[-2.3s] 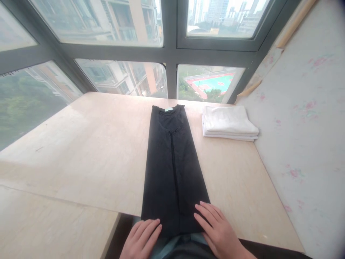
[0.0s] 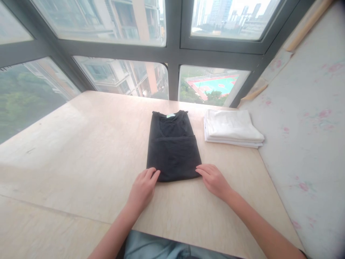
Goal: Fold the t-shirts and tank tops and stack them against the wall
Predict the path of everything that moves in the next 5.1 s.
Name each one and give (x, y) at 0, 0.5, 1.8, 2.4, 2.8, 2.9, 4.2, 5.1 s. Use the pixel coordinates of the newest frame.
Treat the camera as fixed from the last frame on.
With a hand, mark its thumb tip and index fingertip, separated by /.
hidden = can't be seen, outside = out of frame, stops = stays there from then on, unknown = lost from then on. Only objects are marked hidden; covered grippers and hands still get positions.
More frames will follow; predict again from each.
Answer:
black shirt: (173, 149) (174, 154) (177, 166) (178, 166) (176, 165) (176, 164) (180, 174) (182, 192)
left hand: (149, 181)/(160, 172) (146, 188)/(151, 181) (157, 146)/(155, 142) (159, 146)/(156, 143) (159, 145)/(157, 139) (159, 145)/(158, 138) (174, 160)/(171, 146) (161, 182)/(161, 179)
right hand: (206, 174)/(195, 171) (209, 179)/(202, 177) (196, 145)/(197, 144) (196, 147)/(196, 145) (197, 143)/(197, 146) (197, 143)/(196, 145) (190, 164)/(193, 150) (210, 178)/(210, 175)

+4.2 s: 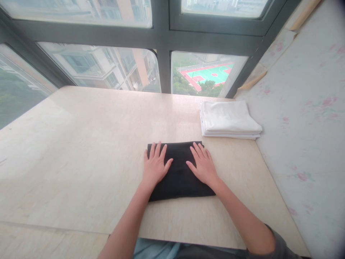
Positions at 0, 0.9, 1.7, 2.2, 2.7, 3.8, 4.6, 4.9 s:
black shirt: (178, 173) (181, 192) (225, 140) (224, 112) (226, 114) stops
left hand: (171, 159)/(167, 145) (158, 185)/(159, 181) (200, 131)/(194, 122) (209, 116)/(203, 108) (226, 118)/(223, 114) (186, 173)/(183, 159) stops
right hand: (188, 161)/(190, 147) (209, 175)/(209, 171) (265, 127)/(262, 118) (247, 115)/(243, 112) (234, 112)/(232, 106) (200, 170)/(201, 156) stops

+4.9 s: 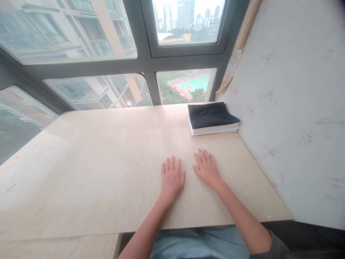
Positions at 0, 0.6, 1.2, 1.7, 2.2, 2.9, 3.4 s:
right hand: (195, 165)/(194, 154) (196, 165)/(194, 155) (196, 165)/(194, 156) (196, 165)/(194, 156) (212, 132)/(208, 128) (214, 115)/(211, 116) (220, 107)/(217, 107)

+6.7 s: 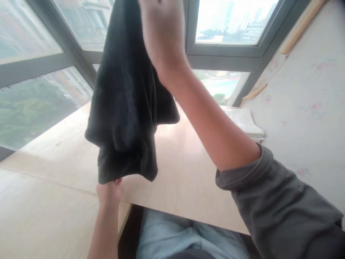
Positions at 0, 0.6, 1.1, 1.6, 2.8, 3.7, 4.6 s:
black shirt: (129, 101) (139, 147) (156, 124) stops
cream shirt: hidden (235, 118) (231, 119) (227, 118) (209, 131) (134, 109) (126, 154)
white printed t-shirt: hidden hidden hidden hidden (265, 129) (265, 129) (229, 121)
left hand: (116, 168)/(113, 168) (151, 166)/(147, 155) (153, 157)/(151, 152) (161, 162)/(162, 156) (199, 174)/(198, 166) (189, 177)/(191, 178) (189, 175)/(191, 176)

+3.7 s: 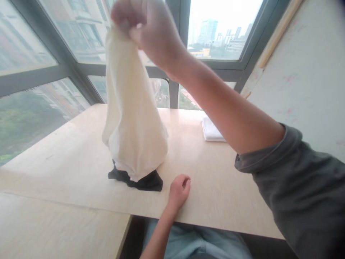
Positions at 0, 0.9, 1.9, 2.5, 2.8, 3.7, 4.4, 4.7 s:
cream shirt: (134, 119) (124, 163) stops
white printed t-shirt: (212, 129) (222, 125) (229, 107) (210, 128) (209, 120) (193, 174) (128, 121) (140, 151)
right hand: (131, 36)/(111, 29) (226, 129)/(223, 126) (249, 88)/(249, 86) (238, 66)/(237, 64) (252, 41)/(243, 41) (183, 135)/(173, 140) (196, 78)/(190, 73) (193, 120)/(186, 120)

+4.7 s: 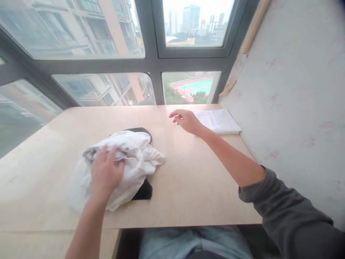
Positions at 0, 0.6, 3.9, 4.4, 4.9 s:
white printed t-shirt: (124, 158) (116, 159) (116, 159) (116, 159) hidden
plain white t-shirt: (218, 121) (218, 121) (172, 186) (157, 133) hidden
left hand: (117, 158)/(111, 148) (133, 162)/(132, 154) unknown
right hand: (178, 118)/(171, 118) (217, 125)/(214, 120) (178, 147)/(178, 144) (158, 42)/(158, 36) (127, 86)/(116, 84)

